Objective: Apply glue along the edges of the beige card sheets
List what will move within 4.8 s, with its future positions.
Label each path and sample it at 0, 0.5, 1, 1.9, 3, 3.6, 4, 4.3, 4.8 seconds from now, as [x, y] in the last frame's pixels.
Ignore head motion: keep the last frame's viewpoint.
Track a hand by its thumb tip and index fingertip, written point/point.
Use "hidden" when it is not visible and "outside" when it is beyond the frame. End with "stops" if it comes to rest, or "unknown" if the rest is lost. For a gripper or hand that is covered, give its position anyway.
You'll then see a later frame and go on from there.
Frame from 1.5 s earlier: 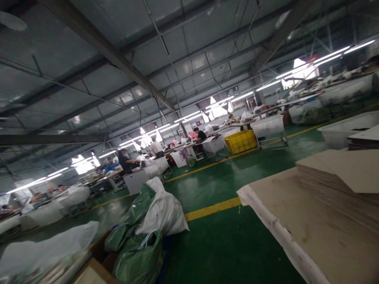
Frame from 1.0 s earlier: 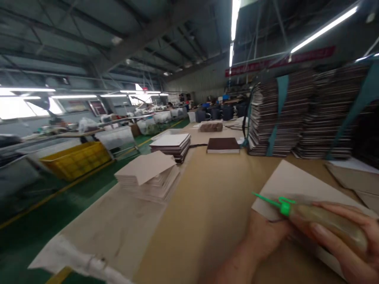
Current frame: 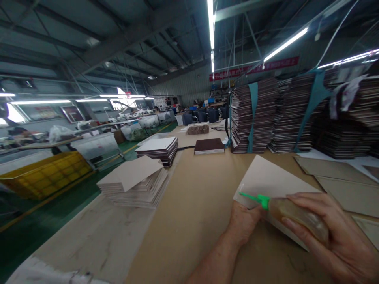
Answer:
glue bottle with green nozzle: [291, 215] [289, 219] [297, 202] [320, 181] [311, 180] [318, 175] [325, 176] [328, 180] [348, 193]
beige card sheet: [274, 193] [275, 194] [274, 198] [278, 197] [279, 199] [278, 202] [279, 203] [278, 201] [275, 199]
left hand: [276, 207]/[269, 198] [282, 206]/[274, 197] [272, 210]/[266, 203] [270, 209]/[261, 202] [269, 208]/[262, 199] [265, 210]/[259, 201] [268, 208]/[259, 200] [268, 208]/[259, 201] [264, 206]/[257, 199]
right hand: [289, 216]/[287, 203] [286, 219]/[284, 206] [294, 205]/[294, 192] [317, 179]/[322, 171] [307, 177]/[310, 168] [315, 177]/[317, 168] [319, 177]/[320, 168] [326, 182]/[327, 176] [336, 187]/[335, 183]

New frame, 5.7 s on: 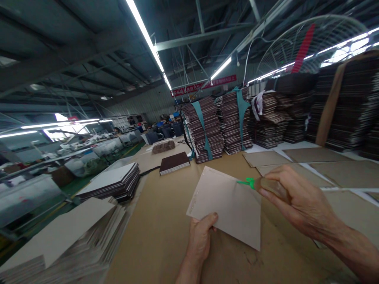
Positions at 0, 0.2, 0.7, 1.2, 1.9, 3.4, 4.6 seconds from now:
glue bottle with green nozzle: [269, 188] [277, 193] [277, 193] [288, 199] [283, 205] [284, 228] hidden
beige card sheet: [226, 204] [225, 205] [223, 203] [222, 204] [217, 202] [212, 198] [215, 196]
left hand: [218, 214]/[212, 209] [217, 214]/[211, 210] [216, 213]/[210, 212] [213, 213]/[207, 211] [209, 211]/[202, 209] [205, 208]/[196, 198] [204, 207]/[197, 206]
right hand: [267, 191]/[268, 187] [266, 191]/[269, 188] [273, 196]/[274, 192] [278, 197]/[280, 194] [276, 204]/[277, 201] [281, 238]/[277, 225] unknown

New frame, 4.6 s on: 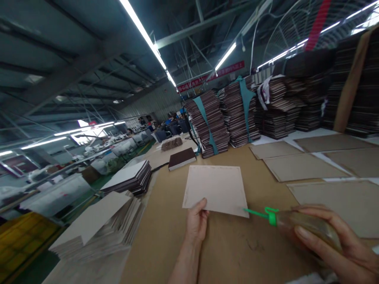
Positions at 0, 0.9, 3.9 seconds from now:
beige card sheet: [216, 189] [216, 194] [234, 162]
left hand: [207, 199]/[200, 198] [209, 203]/[201, 194] [226, 181]/[227, 184]

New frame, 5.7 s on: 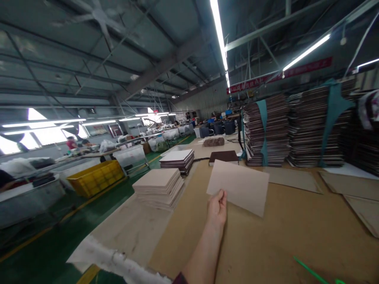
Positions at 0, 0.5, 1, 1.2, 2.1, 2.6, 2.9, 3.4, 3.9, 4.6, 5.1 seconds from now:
glue bottle with green nozzle: hidden hidden [288, 220] [260, 206] [248, 202] [251, 202] [254, 196] [258, 191] [261, 190] [273, 171] [273, 172]
beige card sheet: [238, 186] [227, 186] [231, 180] [236, 181] [250, 183] [251, 184] [253, 186] [252, 188] [254, 190] [260, 195] [259, 196]
left hand: [221, 191]/[217, 191] [215, 193]/[211, 193] [224, 192]/[219, 193] [228, 193]/[222, 196] [243, 197]/[242, 201] [245, 198]/[242, 204] [246, 200]/[244, 204] [247, 200]/[243, 204] [247, 200]/[244, 203] [250, 203]/[247, 214] [250, 202]/[247, 214]

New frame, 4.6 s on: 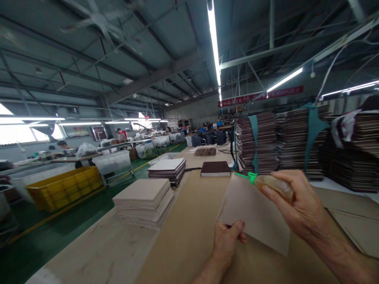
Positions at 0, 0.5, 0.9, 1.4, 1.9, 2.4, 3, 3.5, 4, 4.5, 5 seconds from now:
glue bottle with green nozzle: [271, 186] [270, 187] [268, 189] [272, 188] [274, 190] [280, 192] [297, 201] [302, 204] [317, 213] [323, 218] [332, 225]
beige card sheet: [255, 211] [254, 212] [253, 212] [255, 213] [254, 213] [256, 215] [257, 217] [258, 218] [258, 221] [262, 223] [259, 221]
left hand: [246, 220]/[242, 233] [247, 219]/[242, 233] [248, 221]/[244, 227] [249, 222]/[244, 226] [248, 221]/[243, 226] [248, 223]/[243, 227] [247, 225]/[242, 222] [247, 225]/[241, 224] [247, 226]/[241, 216] [248, 227]/[241, 222] [247, 225]/[240, 221]
right hand: [266, 188]/[269, 179] [266, 187]/[269, 180] [266, 188]/[268, 180] [269, 187]/[271, 179] [271, 190]/[272, 183] [273, 190]/[274, 185] [287, 198]/[288, 193] [298, 207]/[298, 201] [305, 211]/[308, 207] [317, 219]/[317, 212] [323, 224]/[324, 219]

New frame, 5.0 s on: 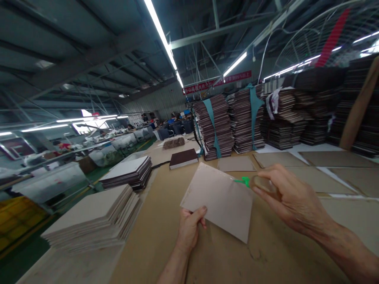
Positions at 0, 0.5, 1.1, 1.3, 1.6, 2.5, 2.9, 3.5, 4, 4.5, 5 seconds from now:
glue bottle with green nozzle: [262, 185] [273, 190] [279, 193] [278, 191] [279, 202] [286, 204] [281, 216] [277, 222] [280, 237] [281, 231] [280, 230]
beige card sheet: [219, 198] [218, 197] [216, 197] [215, 196] [214, 195] stops
left hand: [208, 206]/[204, 204] [208, 205]/[202, 201] [207, 203]/[200, 201] [207, 204]/[200, 202] [205, 203]/[199, 202] [205, 202]/[197, 202] stops
right hand: [257, 186]/[258, 181] [265, 188]/[266, 184] [272, 191]/[273, 188] [273, 192]/[274, 186] [274, 201]/[274, 195] [282, 204]/[283, 196] [278, 226]/[277, 217] [276, 235]/[272, 223] [278, 244]/[272, 231] [280, 242]/[275, 228] [278, 238]/[274, 225]

